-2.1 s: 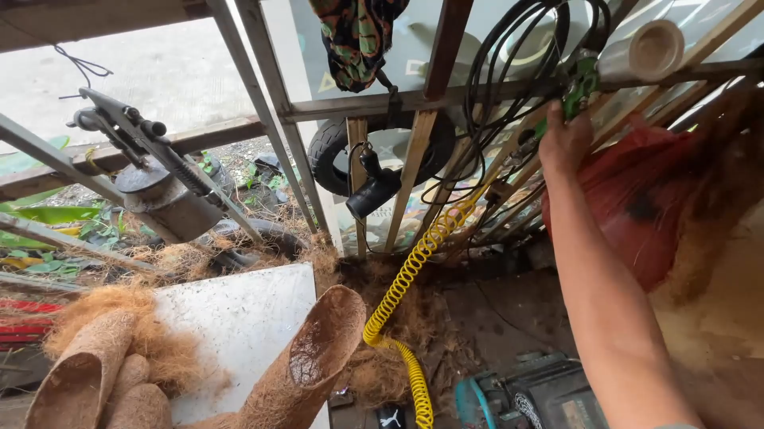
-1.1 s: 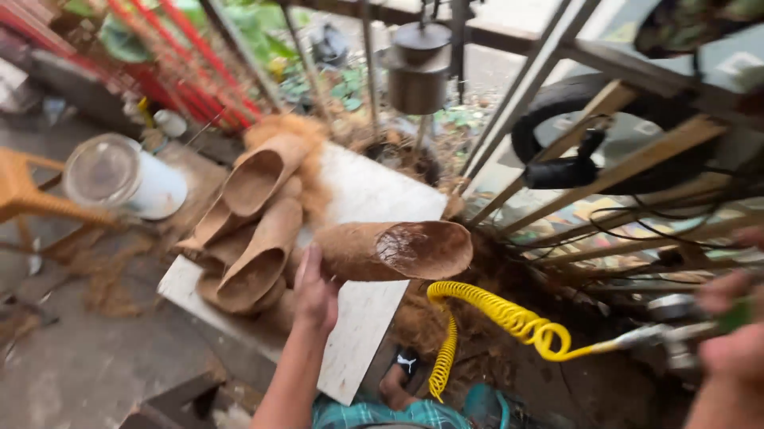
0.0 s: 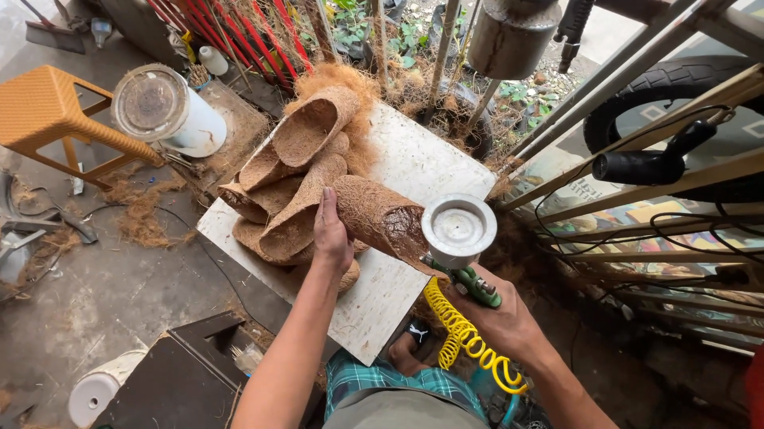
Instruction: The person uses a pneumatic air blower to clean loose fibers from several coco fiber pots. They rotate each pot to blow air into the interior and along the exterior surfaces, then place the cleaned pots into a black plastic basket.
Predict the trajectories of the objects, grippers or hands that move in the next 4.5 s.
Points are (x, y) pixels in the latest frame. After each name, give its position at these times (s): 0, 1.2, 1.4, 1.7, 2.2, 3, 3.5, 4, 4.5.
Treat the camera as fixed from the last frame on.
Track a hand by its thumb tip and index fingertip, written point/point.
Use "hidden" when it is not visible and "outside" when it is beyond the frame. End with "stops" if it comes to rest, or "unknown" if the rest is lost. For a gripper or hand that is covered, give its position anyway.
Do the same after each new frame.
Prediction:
green air spray gun with metal cup: (458, 253) (511, 258) (518, 261) (509, 265) (459, 264) (437, 263) (468, 260) (497, 267) (508, 274)
yellow coiled air hose: (460, 331) (481, 338) (472, 347) (474, 351) (473, 358) (503, 283) (508, 290) (498, 355) (500, 357)
slipper-shaped coco fiber pot: (384, 219) (398, 223) (397, 223) (397, 224) (395, 243) (388, 272) (395, 250) (408, 238) (427, 227)
left hand: (327, 192)/(327, 189) (325, 198)/(318, 194) (325, 199)/(317, 195) (324, 202)/(317, 198) (338, 212)/(349, 201) (354, 222)/(389, 220) (354, 222)/(381, 215) (357, 221)/(368, 209) (373, 209)/(384, 192)
right hand: (444, 290)/(447, 292) (488, 293)/(486, 286) (495, 296)/(496, 299) (488, 303)/(489, 305) (448, 309)/(449, 314) (438, 316)/(456, 337) (460, 299)/(473, 327) (490, 305)/(503, 332) (493, 318)/(497, 340)

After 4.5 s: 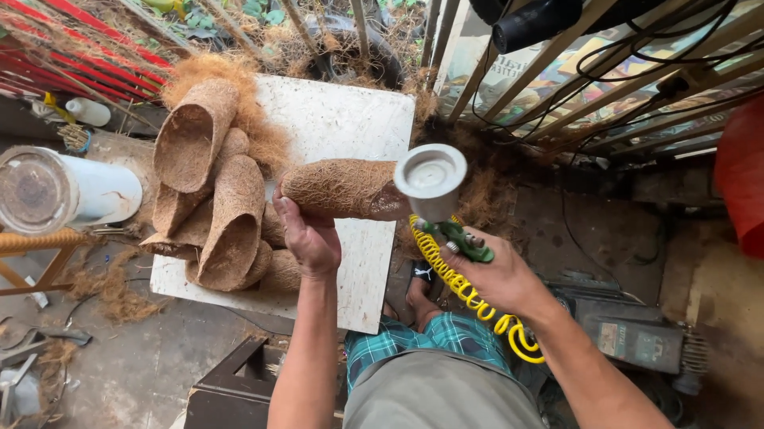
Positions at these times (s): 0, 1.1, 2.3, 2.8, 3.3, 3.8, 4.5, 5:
green air spray gun with metal cup: (437, 203) (482, 174) (428, 220) (472, 197) (482, 192) (421, 221) (437, 193) (408, 207)
yellow coiled air hose: (461, 286) (426, 290) (421, 309) (438, 298) (437, 298) (433, 309) (435, 297) (435, 295)
slipper-shaped coco fiber pot: (346, 191) (399, 204) (352, 199) (361, 200) (367, 198) (365, 194) (353, 197) (353, 198)
left hand: (280, 201)/(283, 178) (349, 237)/(348, 224) (321, 229)/(310, 213) (311, 231)/(310, 217) (338, 227)/(325, 205) (370, 232)/(341, 200) (354, 251)/(334, 222) (346, 261)/(351, 238)
right hand: (439, 252)/(454, 270) (448, 205)/(448, 196) (414, 255)/(434, 277) (454, 230)/(468, 258) (462, 231)/(471, 259) (411, 262)/(421, 273) (429, 234)/(446, 257) (402, 244)/(413, 255)

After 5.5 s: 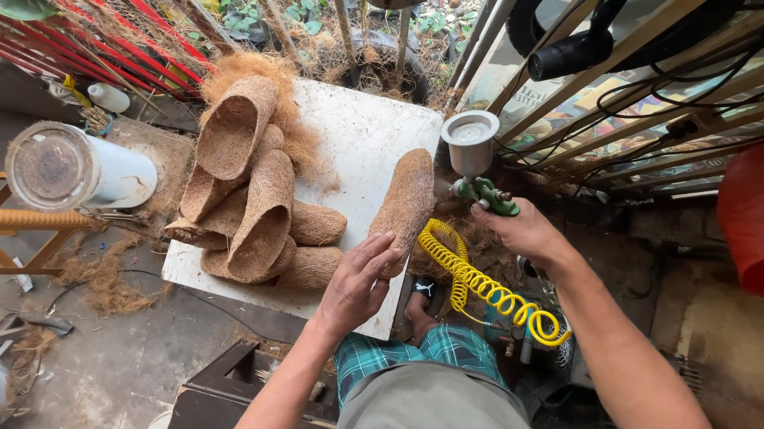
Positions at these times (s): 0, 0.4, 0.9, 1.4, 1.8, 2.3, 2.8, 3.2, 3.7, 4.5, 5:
green air spray gun with metal cup: (474, 167) (500, 158) (514, 181) (513, 184) (493, 187) (484, 222) (502, 211) (495, 203) (471, 180) (454, 223) (475, 183)
yellow coiled air hose: (477, 284) (477, 284) (418, 326) (437, 319) (435, 318) (469, 293) (476, 296) (491, 288) (491, 272) (505, 298) (494, 275)
slipper-shaped coco fiber pot: (403, 205) (416, 216) (426, 215) (442, 235) (432, 239) (364, 194) (380, 191) (394, 189) (406, 213) (368, 210) (384, 245)
left hand: (385, 273)/(402, 252) (394, 273)/(389, 245) (407, 269)/(374, 235) (422, 281)/(405, 247) (429, 256)/(431, 228) (372, 217)/(366, 211) (384, 211)/(377, 208) (402, 218)/(402, 213) (391, 229)/(398, 224) (332, 213)/(335, 204) (377, 230)/(381, 221)
right hand: (468, 212)/(489, 233) (479, 199)/(486, 218) (469, 208)/(466, 211) (465, 216)/(477, 206) (443, 217)/(463, 208) (466, 250)/(482, 269) (481, 241)/(497, 266) (478, 239)/(498, 261) (460, 222)/(480, 240) (452, 263)/(474, 273) (463, 226)/(483, 243)

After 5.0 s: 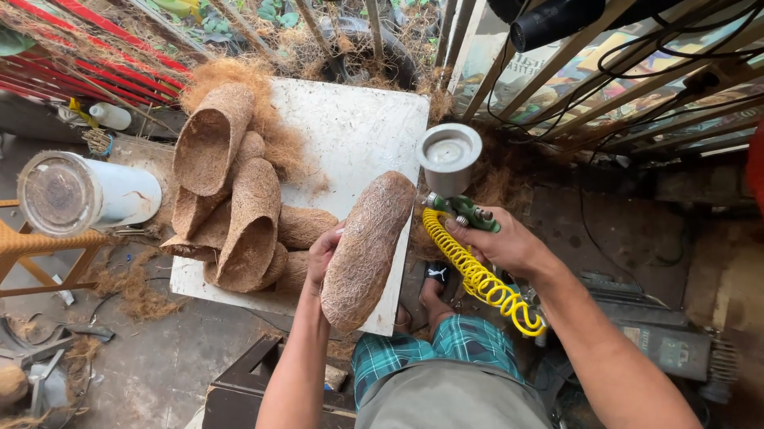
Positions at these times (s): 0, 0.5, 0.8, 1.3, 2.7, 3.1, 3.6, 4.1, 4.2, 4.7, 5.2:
green air spray gun with metal cup: (451, 179) (467, 186) (461, 209) (438, 247) (442, 242) (463, 238) (425, 239) (396, 235) (395, 237) (400, 251) (464, 238)
yellow coiled air hose: (477, 276) (482, 279) (485, 289) (473, 245) (467, 322) (455, 310) (448, 316) (456, 316) (457, 318) (451, 327) (466, 319)
slipper-shaped coco fiber pot: (366, 249) (367, 254) (361, 231) (363, 213) (362, 225) (357, 217) (355, 208) (334, 235) (334, 236) (340, 238) (375, 241)
left hand: (358, 235)/(362, 225) (360, 239)/(360, 236) (351, 227)/(359, 223) (339, 214)/(353, 205) (346, 229)/(355, 226) (336, 217)/(336, 221) (360, 238)/(361, 235) (357, 262)/(360, 257) (353, 265)/(355, 260) (359, 275)/(363, 273) (354, 266)/(386, 257)
right hand: (441, 227)/(465, 243) (463, 234)/(486, 250) (455, 255)/(477, 269) (433, 294)/(459, 309) (427, 280)/(450, 299) (439, 276)/(458, 301) (412, 281)/(434, 299) (398, 281)/(417, 292) (399, 283)/(417, 295) (400, 293)/(421, 310) (453, 280)/(468, 278)

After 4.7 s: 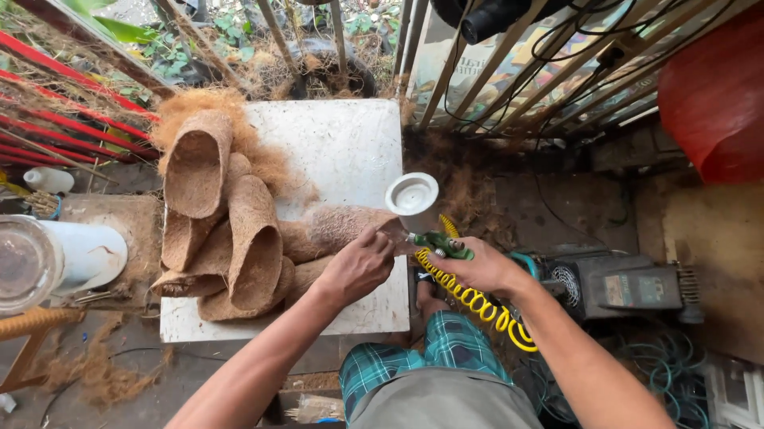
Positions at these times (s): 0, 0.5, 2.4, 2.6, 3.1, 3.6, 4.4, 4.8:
green air spray gun with metal cup: (420, 219) (475, 195) hidden hidden hidden hidden hidden hidden
yellow coiled air hose: (470, 298) (482, 288) (446, 176) (446, 176) (446, 176) (446, 176) hidden hidden
slipper-shaped coco fiber pot: (353, 228) (391, 221) (325, 355) (285, 394) outside outside outside outside
slipper-shaped coco fiber pot: (254, 242) (254, 242) (254, 242) (254, 242) (260, 247) outside outside outside
left hand: (379, 259)/(382, 258) (375, 248)/(404, 233) (319, 385)/(314, 394) (282, 424)/(276, 428) outside outside outside outside
right hand: (429, 259)/(451, 270) (475, 235)/(486, 233) (552, 70)/(554, 68) (446, 178)/(451, 177) (278, 248)/(271, 231) outside outside outside

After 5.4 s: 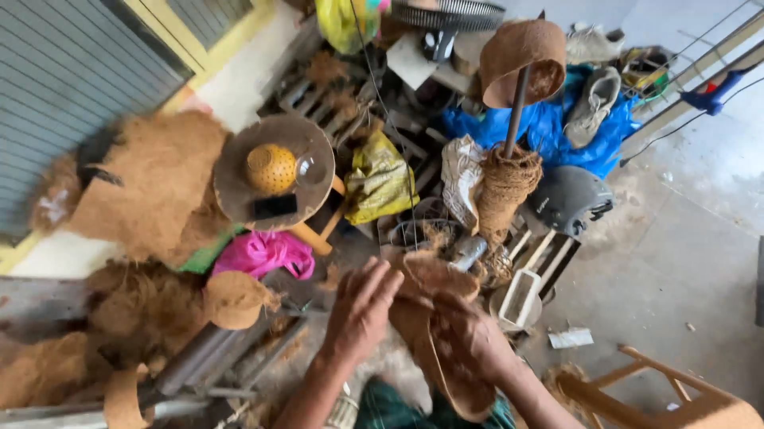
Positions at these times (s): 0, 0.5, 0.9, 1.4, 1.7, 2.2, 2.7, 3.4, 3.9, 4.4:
slipper-shaped coco fiber pot: (430, 276) (411, 79) outside outside outside outside outside outside hidden hidden
slipper-shaped coco fiber pot: (436, 355) (418, 173) (409, 84) (420, 18) (419, 41) (425, 18) (423, 85) (444, 118) (532, 322) outside
left hand: (381, 299)/(398, 270) (368, 123)/(353, 99) (340, 28)/(347, 26) outside outside outside (430, 5)/(421, 6) (430, 63)/(432, 67) (550, 256)/(556, 266) outside
right hand: (440, 329)/(433, 300) (437, 146)/(430, 128) (423, 61)/(415, 53) outside (437, 22)/(427, 16) (441, 12)/(442, 2) (429, 93)/(443, 90) (460, 133)/(465, 125) (567, 402)/(607, 400) outside

